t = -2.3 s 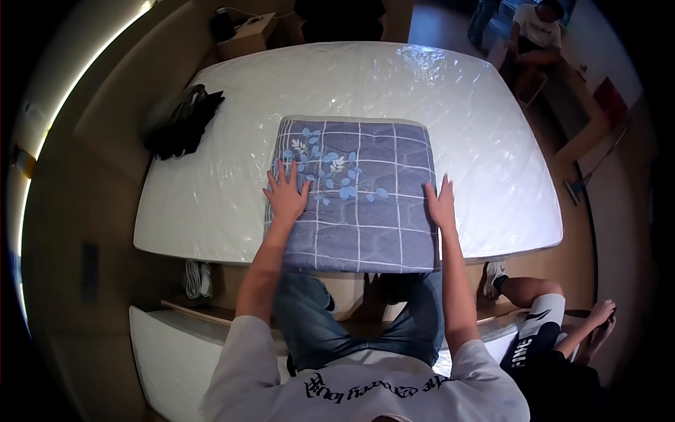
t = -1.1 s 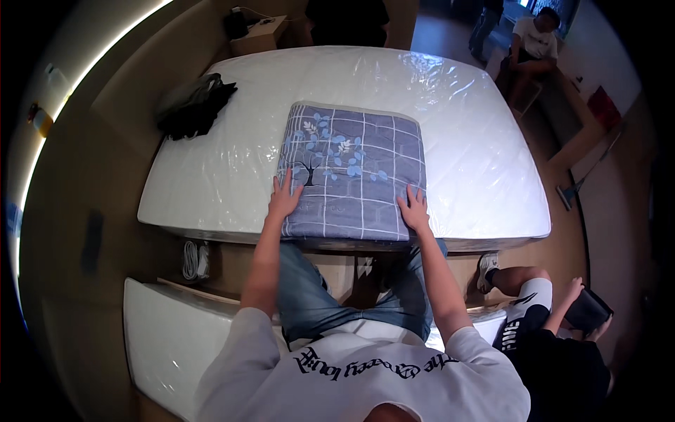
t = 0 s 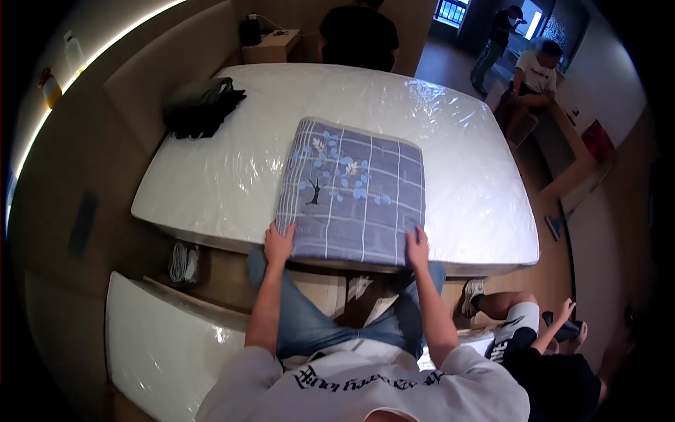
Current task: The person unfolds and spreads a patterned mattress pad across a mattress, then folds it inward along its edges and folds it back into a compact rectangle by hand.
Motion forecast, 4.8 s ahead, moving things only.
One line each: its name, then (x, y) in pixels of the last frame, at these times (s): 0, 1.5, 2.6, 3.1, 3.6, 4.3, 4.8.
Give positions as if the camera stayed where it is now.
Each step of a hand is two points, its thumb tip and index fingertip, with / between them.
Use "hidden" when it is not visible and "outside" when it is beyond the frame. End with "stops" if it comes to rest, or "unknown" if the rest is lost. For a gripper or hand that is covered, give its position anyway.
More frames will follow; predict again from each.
blue checked mattress pad: (353, 193) (354, 191) (353, 194) (356, 192) (352, 194) (351, 176) (352, 185)
left hand: (294, 227)/(274, 224) (255, 227)/(260, 242) (258, 234)/(257, 243) (264, 233)/(274, 243) (268, 233)/(273, 234) (279, 191)/(276, 180) (210, 205)/(207, 200)
right hand: (410, 234)/(421, 227) (424, 250)/(418, 258) (421, 255)/(416, 263) (425, 249)/(413, 250) (346, 270)/(347, 251) (320, 204)/(317, 177) (487, 221)/(485, 216)

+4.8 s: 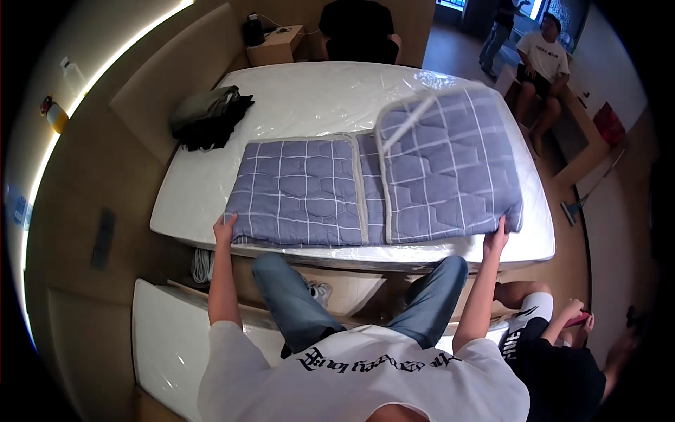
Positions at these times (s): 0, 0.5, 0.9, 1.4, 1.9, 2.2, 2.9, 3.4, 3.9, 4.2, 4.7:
blue checked mattress pad: (371, 188) (375, 192) (374, 193) (350, 198) (311, 193) (328, 198) (354, 199) (406, 189) (407, 199) (399, 201) (389, 204)
left hand: (234, 214)/(230, 210) (233, 200)/(229, 197) (326, 246)/(329, 247) (259, 193)/(276, 181) (155, 206)/(164, 185) (261, 224)/(242, 212) (351, 235)/(341, 215) (345, 236)/(338, 216) (345, 235)/(338, 215) (355, 205)/(349, 190) (374, 157)/(375, 145)
right hand: (504, 216)/(502, 211) (498, 233)/(494, 233) (453, 255)/(458, 254) (458, 255)/(461, 255) (462, 256)/(465, 257) (463, 258)/(468, 257) (404, 243)/(406, 227) (565, 186)/(563, 186) (563, 215)/(570, 217) (484, 234)/(497, 228) (488, 233)/(499, 227)

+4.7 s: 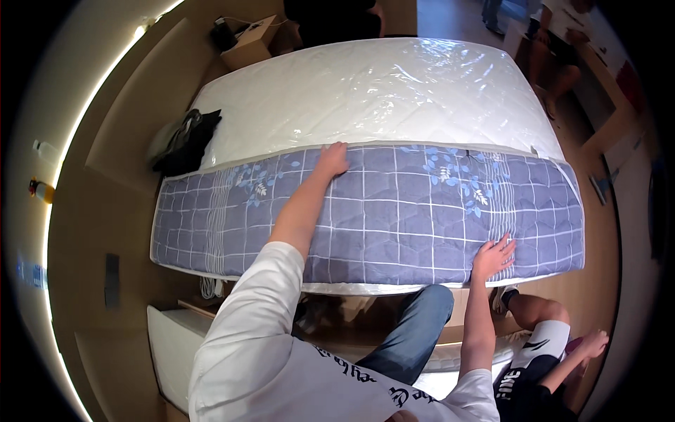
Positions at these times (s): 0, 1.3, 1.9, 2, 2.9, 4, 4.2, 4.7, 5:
blue checked mattress pad: (369, 213) (341, 230) (324, 239) (313, 253) (307, 243) (282, 305) (280, 301) (241, 325) (271, 314)
left hand: (345, 159)/(345, 144) (202, 248)/(208, 256) (189, 256)/(196, 253) (163, 273)/(168, 265) (120, 204)/(126, 199) (132, 303)/(140, 297) (129, 287)/(137, 282) (94, 310)/(99, 300) (107, 317)/(116, 312)
right hand: (494, 242)/(509, 234) (552, 265)/(541, 256) (547, 304)/(540, 292) (565, 322)/(562, 308) (599, 171)/(596, 164) (618, 335)/(614, 327) (621, 304)/(617, 298) unknown

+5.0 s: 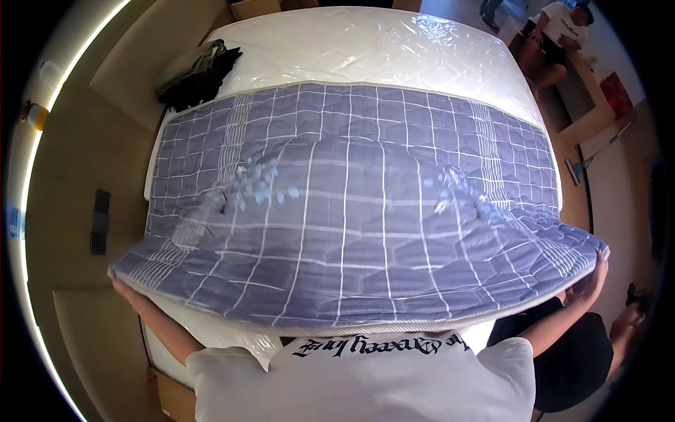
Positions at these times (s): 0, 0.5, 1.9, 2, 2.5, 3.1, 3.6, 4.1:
blue checked mattress pad: (356, 200) (350, 170) (461, 135) (461, 140) (416, 165) (406, 160) (413, 153) (410, 156)
left hand: (112, 268)/(120, 261) (140, 165)/(141, 164) (409, 156)/(409, 134) (414, 156)/(413, 135) (357, 135)/(354, 121) (308, 96)/(306, 89) (323, 72)/(322, 70) (321, 81)/(320, 82)
right hand: (596, 246)/(592, 243) (564, 175)/(560, 176) (562, 148)/(562, 146) (558, 151)/(560, 150) (519, 145)/(521, 137) (514, 127)/(520, 122) (526, 128)/(529, 119) (528, 113)/(533, 119)

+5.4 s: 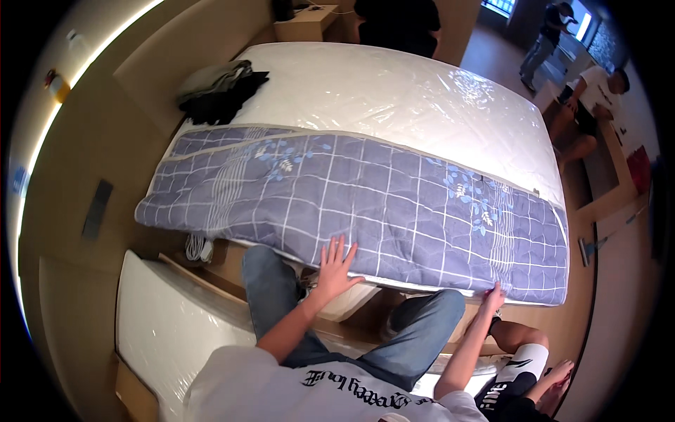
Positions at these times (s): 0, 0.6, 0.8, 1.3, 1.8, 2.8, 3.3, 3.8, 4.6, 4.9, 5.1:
blue checked mattress pad: (364, 208) (302, 204) (302, 204) (282, 202) (282, 200) (305, 216) (330, 219) (330, 219) (330, 219) (330, 219) (387, 231)
left hand: (360, 273)/(354, 245) (238, 206)/(223, 194) (215, 209)/(204, 201) (191, 159)/(196, 150) (202, 135)/(200, 125) (212, 130)/(211, 129) (298, 201)/(298, 175) (308, 225)/(312, 203) (395, 270)/(401, 248) (390, 271)/(398, 249) (395, 271)/(404, 249)
right hand: (502, 280)/(496, 288) (465, 260)/(484, 251) (451, 233)/(464, 223) (371, 146)/(371, 140) (367, 149)/(373, 148) (393, 163)/(401, 159) (394, 159)/(407, 147) (424, 206)/(441, 194) (502, 275)/(517, 279) (521, 278)/(530, 292) (549, 283)/(555, 298)

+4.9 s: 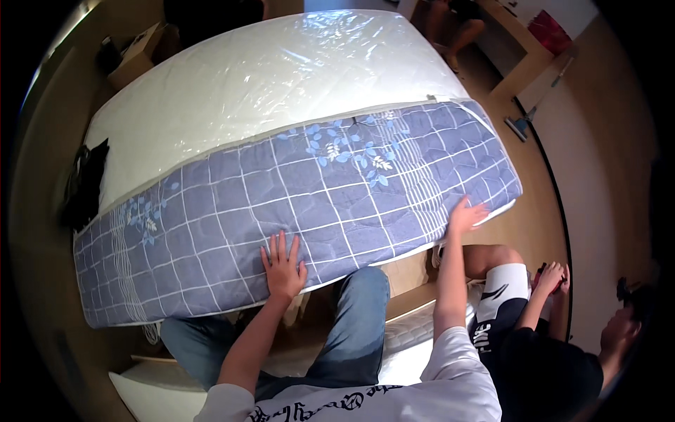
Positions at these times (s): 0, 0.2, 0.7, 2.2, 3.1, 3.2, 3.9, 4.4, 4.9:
blue checked mattress pad: (301, 209) (293, 210) (284, 219) (244, 213) (251, 209) (250, 208) (237, 214) (233, 218) (240, 209)
left hand: (300, 264)/(295, 239) (306, 262)/(301, 236) (302, 260)/(296, 236) (271, 210)/(270, 202) (249, 158)/(251, 155) (249, 162)/(245, 156) (282, 238)/(260, 220) (274, 258)/(255, 244) (261, 202)/(263, 205)
right hand: (465, 196)/(484, 206) (503, 188)/(517, 199) (508, 153)/(512, 146) (393, 238)/(391, 245) (423, 232)/(429, 228) (419, 234)/(425, 232) (422, 215)/(434, 212) (428, 179)/(428, 187) (383, 242)/(401, 226)

